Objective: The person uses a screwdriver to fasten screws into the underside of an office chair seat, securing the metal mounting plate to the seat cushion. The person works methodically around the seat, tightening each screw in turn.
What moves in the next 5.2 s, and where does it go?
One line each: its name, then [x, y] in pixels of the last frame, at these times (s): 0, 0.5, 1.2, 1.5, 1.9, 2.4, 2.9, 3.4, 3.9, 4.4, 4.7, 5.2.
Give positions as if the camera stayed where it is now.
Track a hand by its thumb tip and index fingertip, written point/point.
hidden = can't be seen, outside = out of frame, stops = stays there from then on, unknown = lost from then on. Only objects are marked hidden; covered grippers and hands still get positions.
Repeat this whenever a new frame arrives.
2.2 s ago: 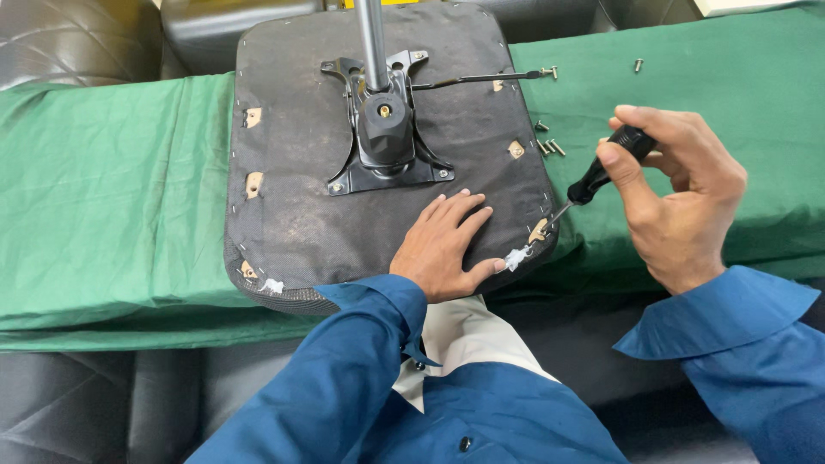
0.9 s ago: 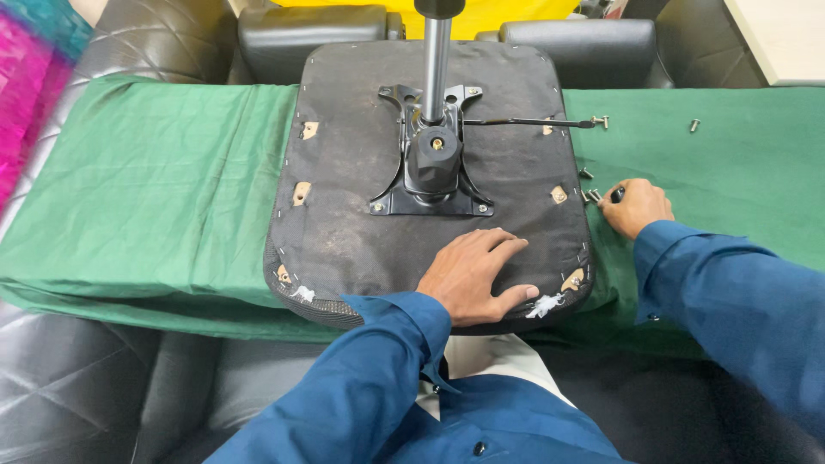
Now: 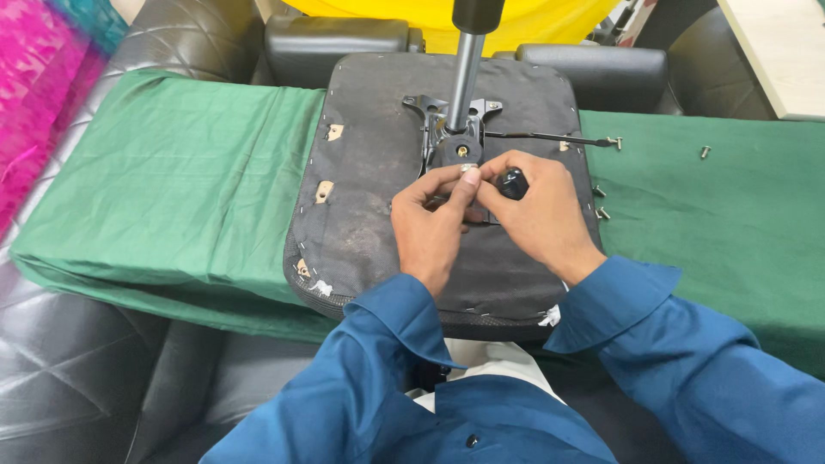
black-handled screwdriver: [512, 184] [428, 188] [368, 184] [303, 201] [277, 206] [262, 205] [222, 211] [235, 215] [242, 218] [242, 216] [249, 218] [235, 214]
small silver screw: [469, 169] [271, 203] [287, 267] stops
left hand: [473, 175]/[473, 171] [282, 207]/[273, 204] [290, 271]/[287, 262] [291, 274]/[285, 261] [291, 272]/[285, 262] [297, 268]/[288, 264] stops
right hand: [475, 181]/[482, 174] [416, 150]/[414, 115] [359, 191]/[362, 131] [296, 204]/[297, 154] [270, 214]/[261, 160] [250, 219]/[219, 155] [210, 215]/[165, 167] [214, 205]/[170, 159] [214, 212]/[176, 166] [222, 205]/[177, 157] [218, 210]/[184, 171] [223, 200]/[183, 154]

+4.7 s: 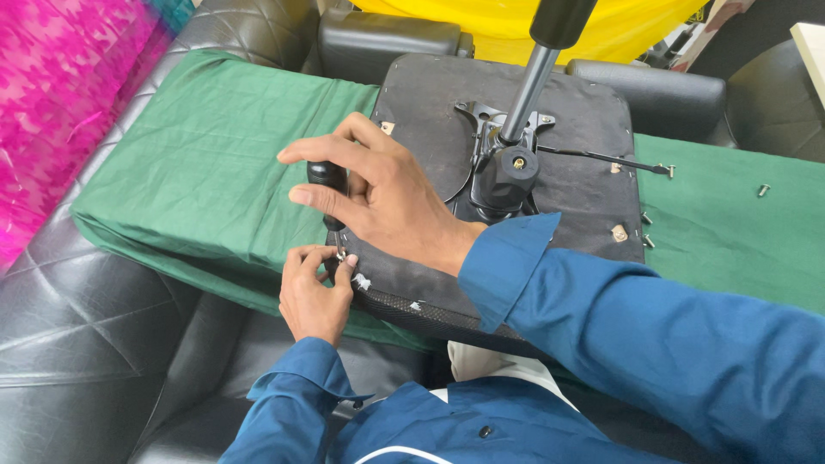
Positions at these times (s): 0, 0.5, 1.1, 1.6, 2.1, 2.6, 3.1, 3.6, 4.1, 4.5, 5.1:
right hand: [304, 190]/[279, 149] [312, 181]/[283, 132] [301, 183]/[273, 150] [297, 193]/[273, 145] [313, 178]/[282, 131] [317, 178]/[281, 130] [302, 179]/[273, 140] [300, 175]/[278, 135] [315, 178]/[282, 133] [303, 180]/[274, 136] [312, 181]/[283, 138]

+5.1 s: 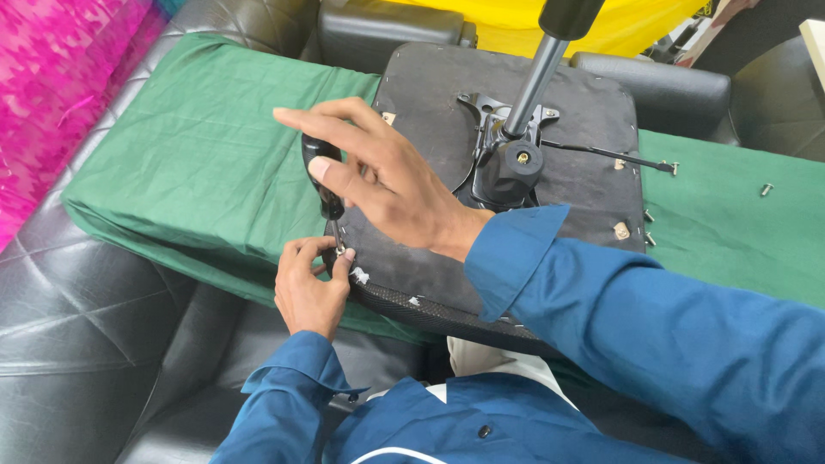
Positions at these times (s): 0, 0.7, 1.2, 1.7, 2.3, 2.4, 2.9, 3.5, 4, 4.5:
left hand: [349, 250]/[336, 241] [349, 251]/[335, 237] [349, 253]/[332, 232] [350, 254]/[326, 227] [350, 254]/[323, 226] stops
right hand: [316, 174]/[287, 130] [309, 181]/[293, 146] [312, 184]/[292, 148] [312, 181]/[296, 147] [323, 181]/[297, 143] [330, 179]/[301, 135] [331, 178]/[307, 133] [313, 184]/[293, 146] [313, 186]/[292, 149] [317, 191]/[298, 152]

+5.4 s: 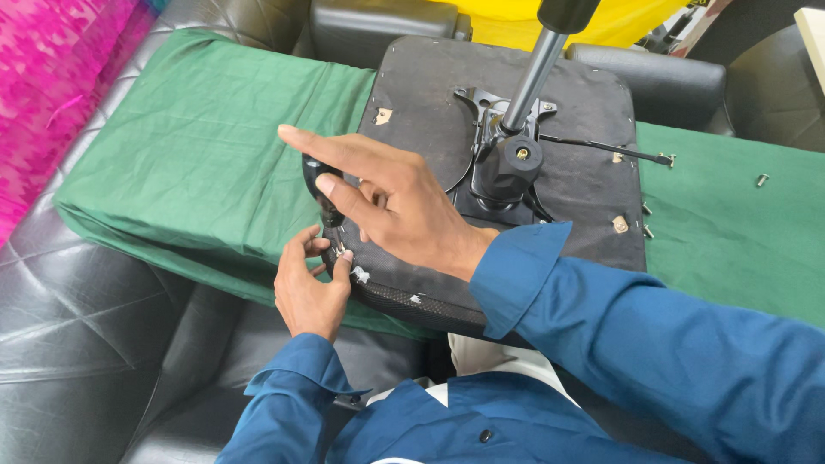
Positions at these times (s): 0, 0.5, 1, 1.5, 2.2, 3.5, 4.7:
right hand: [328, 188]/[293, 141] [318, 188]/[284, 149] [326, 186]/[290, 141] [330, 188]/[290, 137] [331, 181]/[293, 128] [318, 188]/[297, 151] [312, 194]/[289, 148]

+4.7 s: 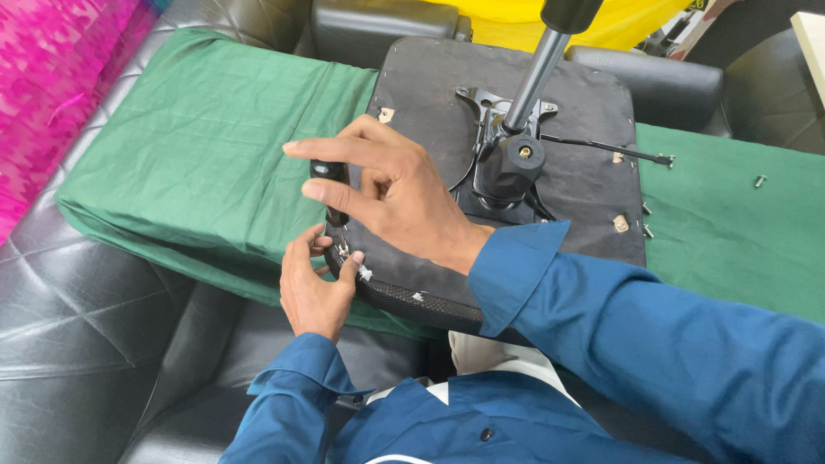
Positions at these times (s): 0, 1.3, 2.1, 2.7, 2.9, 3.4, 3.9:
left hand: [359, 258]/[321, 226] [337, 257]/[333, 244] [332, 252]/[304, 230] [331, 251]/[309, 234] [316, 254]/[308, 228] [356, 226]/[320, 192] [354, 249]/[293, 167]
right hand: [316, 190]/[293, 144] [325, 172]/[289, 134] [324, 189]/[295, 142] [327, 177]/[297, 139] [334, 176]/[305, 131] [330, 175]/[288, 130] [321, 194]/[295, 148]

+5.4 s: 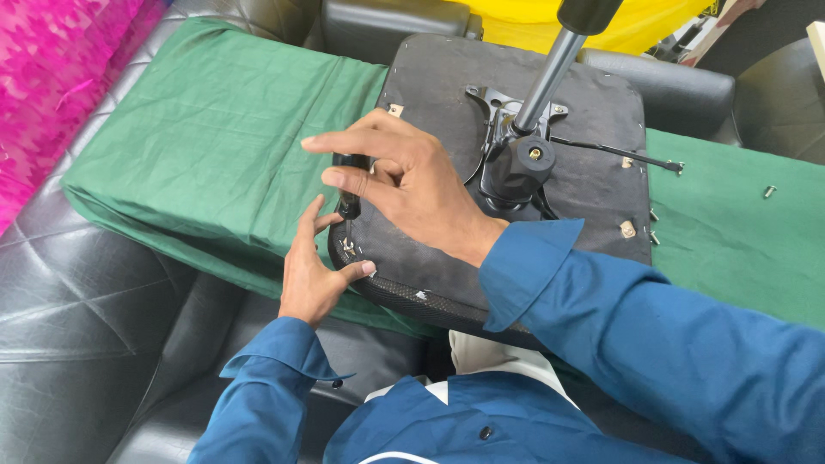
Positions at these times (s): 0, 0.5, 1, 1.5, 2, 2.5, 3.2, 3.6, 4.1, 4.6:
right hand: [332, 176]/[308, 135] [327, 182]/[308, 146] [328, 181]/[308, 146] [330, 183]/[312, 142] [334, 171]/[315, 131] [343, 167]/[321, 127] [347, 174]/[321, 130] [348, 173]/[325, 126] [355, 174]/[327, 127] [348, 173]/[328, 125]

